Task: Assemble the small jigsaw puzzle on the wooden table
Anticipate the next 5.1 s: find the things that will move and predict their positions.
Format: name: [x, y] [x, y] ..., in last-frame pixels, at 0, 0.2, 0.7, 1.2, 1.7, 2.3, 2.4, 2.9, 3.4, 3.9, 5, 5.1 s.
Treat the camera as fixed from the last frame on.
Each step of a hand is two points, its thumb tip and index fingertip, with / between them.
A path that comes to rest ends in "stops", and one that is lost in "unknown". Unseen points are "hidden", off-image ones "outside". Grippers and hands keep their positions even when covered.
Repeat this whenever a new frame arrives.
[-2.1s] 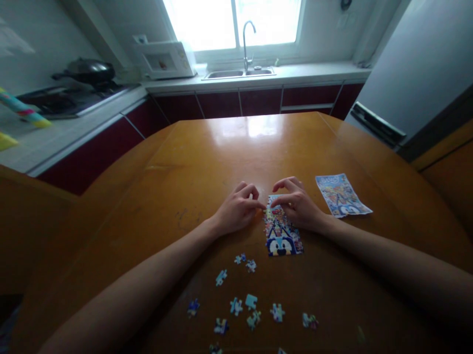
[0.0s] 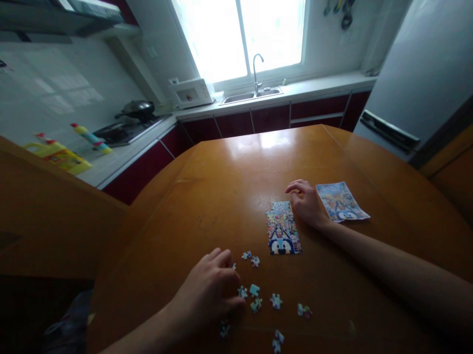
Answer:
light blue jigsaw piece: [242, 292] [243, 291] [244, 279] [267, 206] [269, 208] [271, 207] [271, 207] [271, 207] [270, 206] [270, 206] [272, 200] [273, 200]
left hand: [241, 304]/[234, 295] [241, 301]/[235, 296] [239, 277]/[241, 274] [267, 209]/[267, 206] [268, 207]/[269, 207] [267, 213]/[273, 212] [267, 213]/[273, 212] [266, 213]/[273, 214] [267, 209]/[272, 208] [268, 208]/[272, 206] [269, 200]/[270, 200] [271, 203]/[271, 200]
right hand: [294, 193]/[287, 195] [294, 193]/[287, 195] [293, 193]/[286, 195] [293, 192]/[286, 194] [292, 193]/[286, 195] [292, 194]/[285, 195] [292, 194]/[285, 196] [292, 194]/[285, 196] [292, 194]/[285, 196] [292, 194]/[284, 195] [276, 201]/[276, 205] [277, 201]/[276, 205]

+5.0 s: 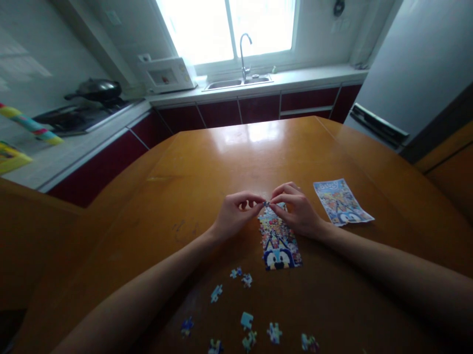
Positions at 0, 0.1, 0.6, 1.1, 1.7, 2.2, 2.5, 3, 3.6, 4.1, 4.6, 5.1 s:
light blue jigsaw piece: [266, 204] [267, 204] [269, 207] [267, 209] [268, 209] [264, 211] stops
left hand: [263, 204]/[263, 203] [265, 207]/[264, 204] [262, 205]/[266, 200] [265, 212]/[265, 211] [266, 216]/[268, 213] [259, 214]/[261, 213] [261, 214]/[262, 215] [253, 211]/[263, 214] [251, 209]/[262, 213] [253, 211]/[264, 217] [250, 197]/[256, 195] [211, 288]/[209, 292]

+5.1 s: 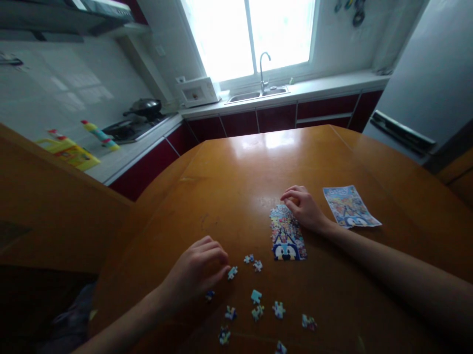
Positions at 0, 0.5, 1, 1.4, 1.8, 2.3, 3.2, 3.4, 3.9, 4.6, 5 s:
pale blue jigsaw piece: [232, 272] [235, 273] [266, 210] [274, 206] stops
left hand: [230, 263]/[228, 267] [229, 275]/[227, 280] [263, 211]/[264, 210] [272, 208]/[272, 206] [271, 209]/[276, 210] [263, 203]/[273, 206] [262, 205]/[277, 205] [262, 202]/[274, 203] [261, 203]/[275, 203] [265, 198]/[273, 198] [270, 199]/[274, 198]
right hand: [287, 200]/[282, 202] [287, 199]/[283, 201] [287, 198]/[283, 201] [287, 198]/[282, 201] [287, 198]/[282, 201] [287, 198]/[282, 201] [287, 198]/[283, 201] [287, 198]/[282, 201] [287, 198]/[282, 201] [268, 253]/[261, 251] [265, 272]/[266, 272]

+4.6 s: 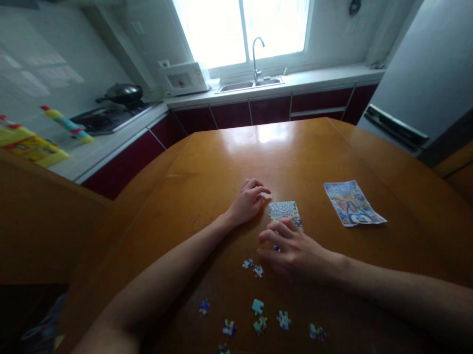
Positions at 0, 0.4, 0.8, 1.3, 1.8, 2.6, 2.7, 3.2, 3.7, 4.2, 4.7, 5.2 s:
blue and purple jigsaw piece: [248, 264] [248, 264] [248, 266] [252, 296] stops
white and blue jigsaw piece: [258, 270] [257, 271] [271, 296] stops
navy and white jigsaw piece: [229, 327] [229, 327] [229, 327] [229, 327] [229, 327] [230, 330] [230, 330] [236, 291] [275, 258] stops
left hand: [263, 196]/[271, 195] [268, 197]/[272, 196] [266, 197]/[272, 196] [264, 197]/[272, 196] [261, 193]/[269, 190] [224, 341]/[231, 337] [225, 339]/[234, 326] [235, 292]/[243, 288] [272, 260]/[279, 263] [271, 262]/[277, 265] [257, 255]/[270, 258] [261, 259]/[272, 264]
right hand: [269, 258]/[261, 256] [267, 279]/[267, 278] [263, 288]/[252, 270] [281, 218]/[268, 213] [299, 185]/[292, 180] [298, 190]/[290, 186] [298, 190]/[291, 186] [298, 191]/[289, 186] [297, 191]/[289, 186] [296, 191]/[288, 187] [292, 197]/[282, 198] [282, 262]/[276, 266]

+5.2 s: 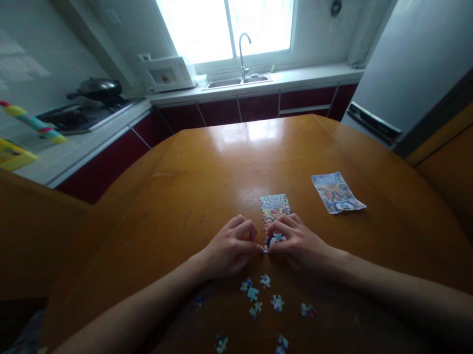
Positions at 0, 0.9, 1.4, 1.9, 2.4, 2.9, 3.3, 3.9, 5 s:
dark blue jigsaw piece: [199, 301] [199, 301] [199, 301] [199, 301] [199, 301] [199, 301] [201, 301] [261, 243] [264, 243]
left hand: [254, 250]/[265, 254] [251, 252]/[267, 252] [250, 248]/[262, 251] [254, 248]/[267, 251] [258, 247]/[267, 253] [230, 263]/[232, 263] [195, 305]/[200, 302] [257, 248]/[258, 246] [257, 247]/[265, 249]
right hand: [275, 251]/[269, 256] [279, 248]/[269, 253] [282, 246]/[269, 250] [282, 248]/[268, 252] [283, 248]/[266, 252] [295, 234]/[278, 234] [287, 237]/[269, 236] [286, 232]/[275, 234] [276, 247]/[264, 249]

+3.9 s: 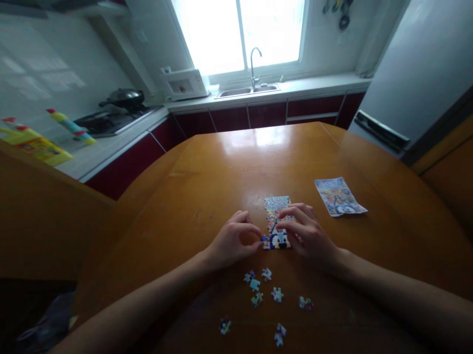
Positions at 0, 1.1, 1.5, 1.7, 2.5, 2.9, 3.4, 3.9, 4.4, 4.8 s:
left hand: [260, 243]/[261, 241] [260, 242]/[267, 245] [261, 241]/[267, 244] [258, 235]/[263, 239] [261, 239]/[267, 243] [264, 238]/[268, 242] [263, 238]/[267, 242] [260, 235]/[264, 242] [250, 276]/[258, 276] [249, 276]/[253, 276]
right hand: [288, 230]/[277, 230] [278, 243]/[267, 245] [281, 237]/[269, 239] [282, 234]/[268, 236] [281, 239]/[264, 238] [282, 236]/[268, 240] [283, 240]/[265, 242] [293, 219]/[280, 222] [292, 215]/[283, 218] [291, 216]/[284, 219]

